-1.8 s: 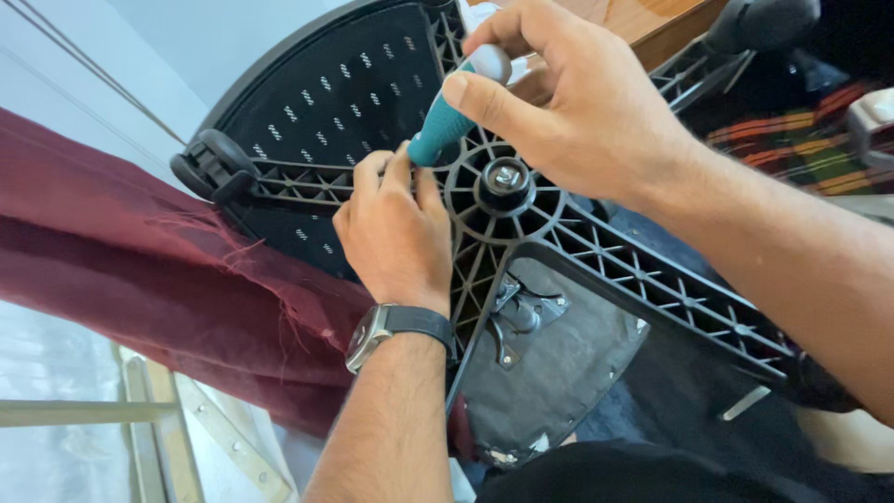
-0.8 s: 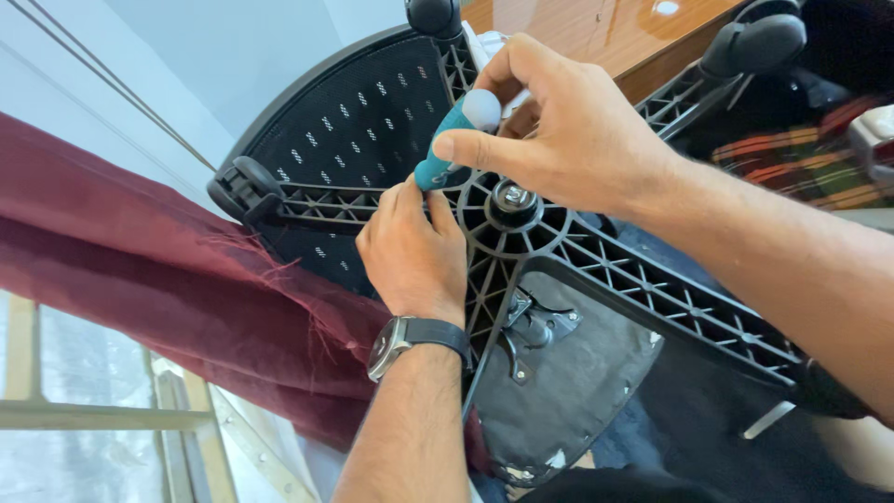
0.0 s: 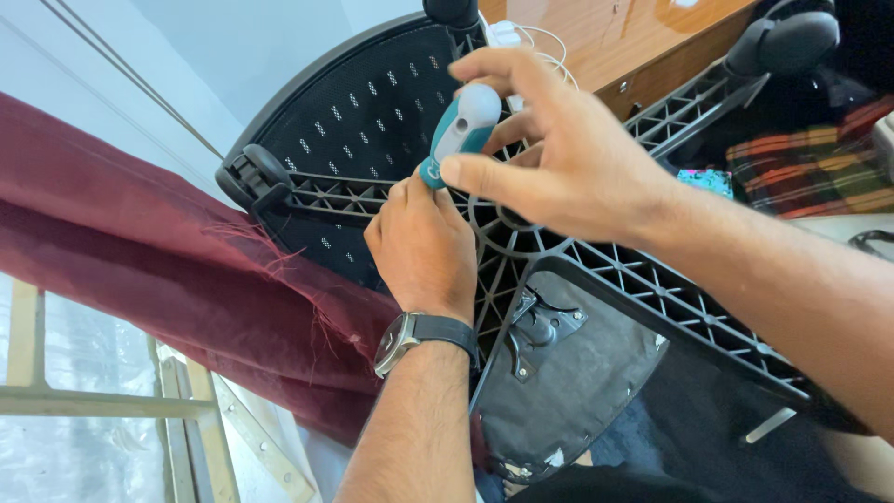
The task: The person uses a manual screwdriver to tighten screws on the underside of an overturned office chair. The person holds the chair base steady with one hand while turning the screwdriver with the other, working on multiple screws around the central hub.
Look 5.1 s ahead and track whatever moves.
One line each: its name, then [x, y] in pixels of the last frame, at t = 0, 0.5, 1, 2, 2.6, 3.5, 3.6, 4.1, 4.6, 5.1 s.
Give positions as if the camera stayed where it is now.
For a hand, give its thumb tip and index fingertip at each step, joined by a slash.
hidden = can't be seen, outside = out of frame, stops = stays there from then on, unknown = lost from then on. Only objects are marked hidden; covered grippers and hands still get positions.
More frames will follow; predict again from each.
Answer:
teal and grey screwdriver: [453, 142] [510, 54] [539, 46] [496, 88] [516, 76] [515, 92] [517, 82] [516, 81] [513, 99] [506, 108]
left hand: [438, 190]/[429, 168] [477, 186]/[405, 160] [501, 147]/[469, 125] [495, 132]/[492, 113] [508, 117]/[495, 117] [509, 133]/[493, 125] [508, 130]/[495, 120] [501, 144]/[500, 126] [492, 138]/[494, 113] [501, 146]/[499, 118]
right hand: [461, 172]/[462, 70] [564, 19]/outside [556, 22]/outside [489, 117]/[492, 53] [534, 84]/[525, 6] [508, 110]/[496, 43] [505, 109]/[521, 39] [495, 112]/[532, 35] [501, 123]/[518, 32] [514, 140]/[501, 75]

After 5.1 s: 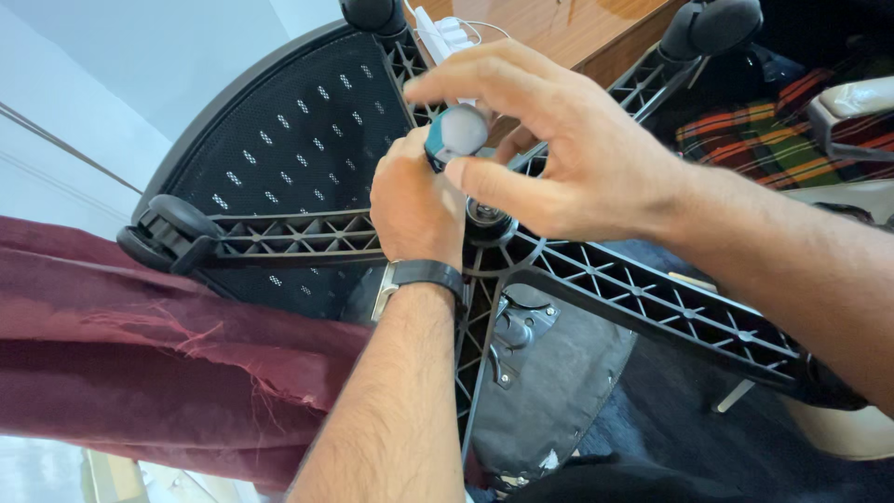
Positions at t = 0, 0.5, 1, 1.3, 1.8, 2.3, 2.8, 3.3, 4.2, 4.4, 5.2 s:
teal and grey screwdriver: [448, 137] [449, 144] [449, 134] [451, 128] [452, 133] [453, 91] [467, 123] [454, 138] [506, 49] [483, 97] [448, 181]
left hand: [450, 162]/[443, 132] [454, 158]/[440, 145] [447, 154]/[440, 139] [441, 152]/[438, 138] [446, 155]/[439, 136] [470, 149]/[463, 147] [482, 180]/[459, 176] [482, 172]/[467, 177] [392, 183]/[386, 151] [434, 175]/[425, 150] [463, 195]/[450, 183]
right hand: [461, 172]/[438, 100] [461, 171]/[427, 110] [465, 167]/[432, 101] [428, 163]/[461, 82] [439, 173]/[455, 84] [429, 117]/[444, 58] [437, 139]/[456, 96] [449, 166]/[439, 115] outside [472, 55]/[480, 43] [451, 225]/[413, 171]

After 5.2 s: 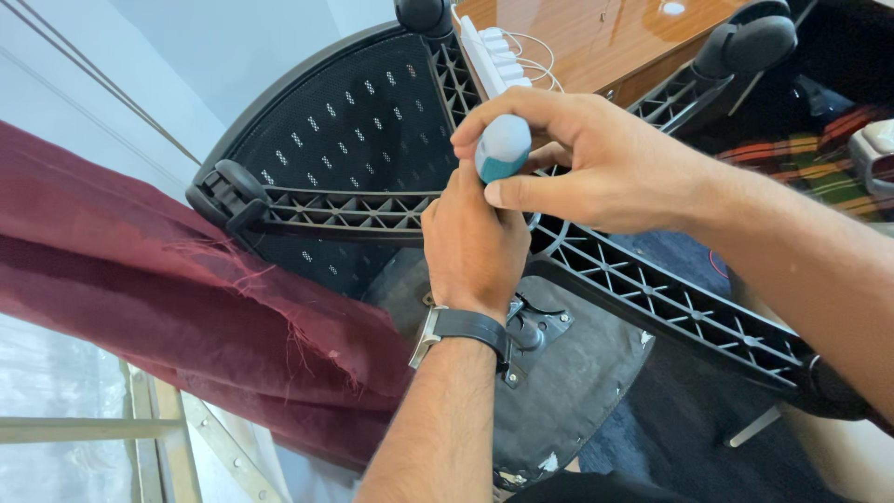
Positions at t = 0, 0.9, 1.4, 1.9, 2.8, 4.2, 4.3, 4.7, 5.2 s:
teal and grey screwdriver: [497, 158] [522, 134] [514, 125] [544, 82] [493, 136] [497, 118] [500, 123] [493, 122] [488, 135]
left hand: [503, 182]/[493, 170] [502, 172]/[502, 143] [508, 181]/[488, 166] [501, 152]/[489, 144] [508, 176]/[496, 168] [483, 180]/[475, 176] [481, 182]/[476, 184] [482, 189]/[470, 193] [479, 195]/[470, 197]
right hand: [495, 199]/[465, 146] [495, 175]/[521, 123] [461, 157]/[527, 100] [536, 91]/[546, 60] [477, 167]/[461, 115] [483, 144]/[481, 66] [485, 143]/[477, 80] [477, 147]/[509, 97] [498, 159]/[477, 91]

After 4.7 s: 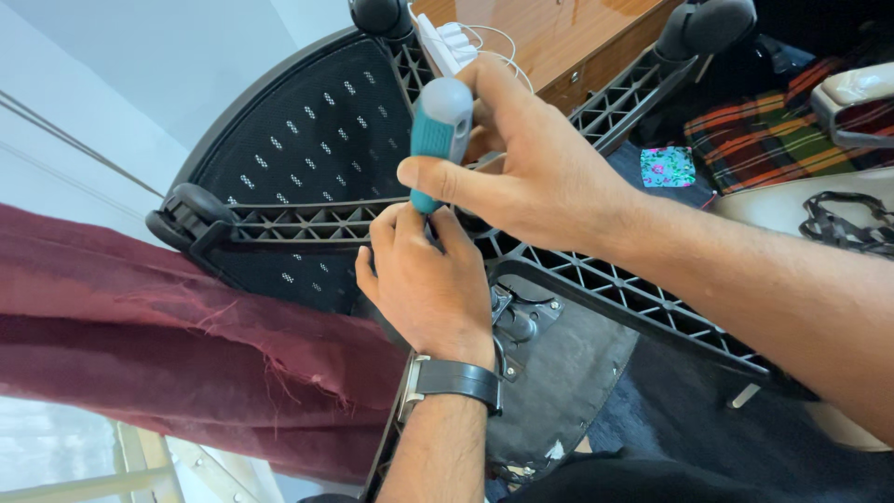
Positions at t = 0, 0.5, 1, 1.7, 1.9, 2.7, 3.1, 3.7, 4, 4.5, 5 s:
teal and grey screwdriver: [434, 147] [430, 162] [415, 160] [407, 165] [402, 177] [407, 172] [398, 158] [406, 176] [397, 192] [403, 195] [406, 187]
left hand: [440, 209]/[430, 213] [440, 214]/[432, 215] [428, 225]/[422, 223] [420, 217]/[415, 218] [419, 225]/[418, 224] [413, 220]/[409, 211] [398, 210]/[376, 179] [395, 232]/[388, 216] [399, 222]/[387, 213] stops
right hand: [421, 175]/[448, 119] [443, 186]/[413, 118] [429, 182]/[407, 107] [398, 176]/[406, 112] [393, 203]/[372, 139] [406, 202]/[385, 118] [388, 184]/[395, 110] [392, 199]/[410, 125] [396, 162]/[389, 140] [387, 169]/[427, 133] [393, 148]/[443, 133]

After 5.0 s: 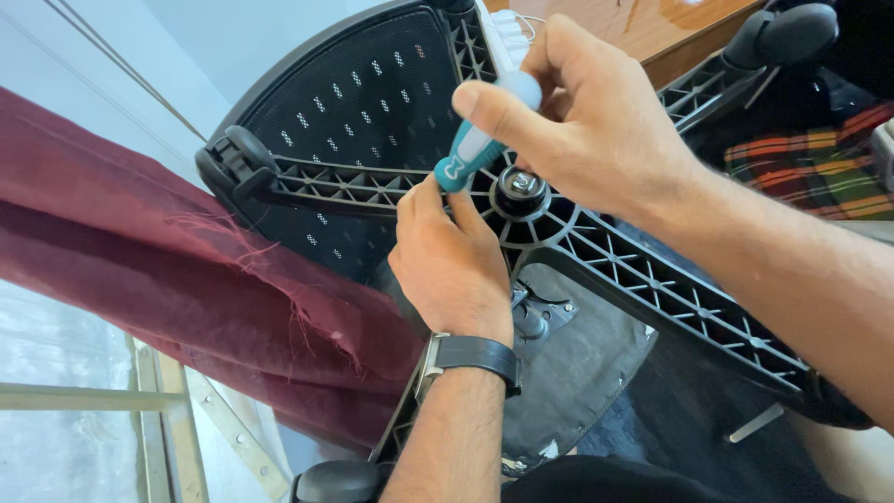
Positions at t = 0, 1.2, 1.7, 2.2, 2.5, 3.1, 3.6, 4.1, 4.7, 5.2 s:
teal and grey screwdriver: [474, 147] [484, 90] [474, 127] [468, 143] [462, 136] [481, 128] [499, 142] [485, 135] [455, 156] [451, 147]
left hand: [453, 182]/[442, 175] [461, 168]/[432, 143] [468, 185]/[455, 170] [467, 190]/[455, 170] [464, 190]/[446, 166] [468, 180]/[455, 172] [469, 184]/[460, 176] [465, 193]/[452, 169] [449, 171]/[414, 147] [447, 178]/[428, 159]
right hand: [471, 103]/[520, 98] [496, 82]/[500, 35] [472, 139]/[476, 82] [486, 154]/[458, 71] [468, 151]/[455, 81] [488, 129]/[492, 47] [483, 149]/[522, 111] [480, 163]/[509, 108] [463, 200]/[445, 136] [457, 167]/[450, 115]

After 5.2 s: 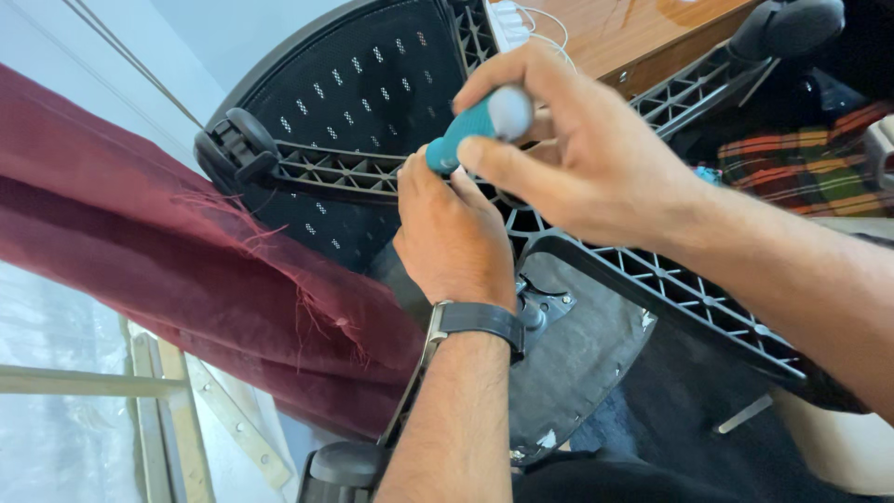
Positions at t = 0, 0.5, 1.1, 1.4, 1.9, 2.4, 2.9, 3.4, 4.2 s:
right hand: [474, 155]/[468, 103] [471, 112]/[497, 66] [500, 115]/[509, 66] [518, 104]/[545, 83] [503, 142]/[489, 60] [496, 137]/[514, 84] [510, 137]/[527, 90] [502, 142]/[506, 60] [497, 145]/[509, 76]

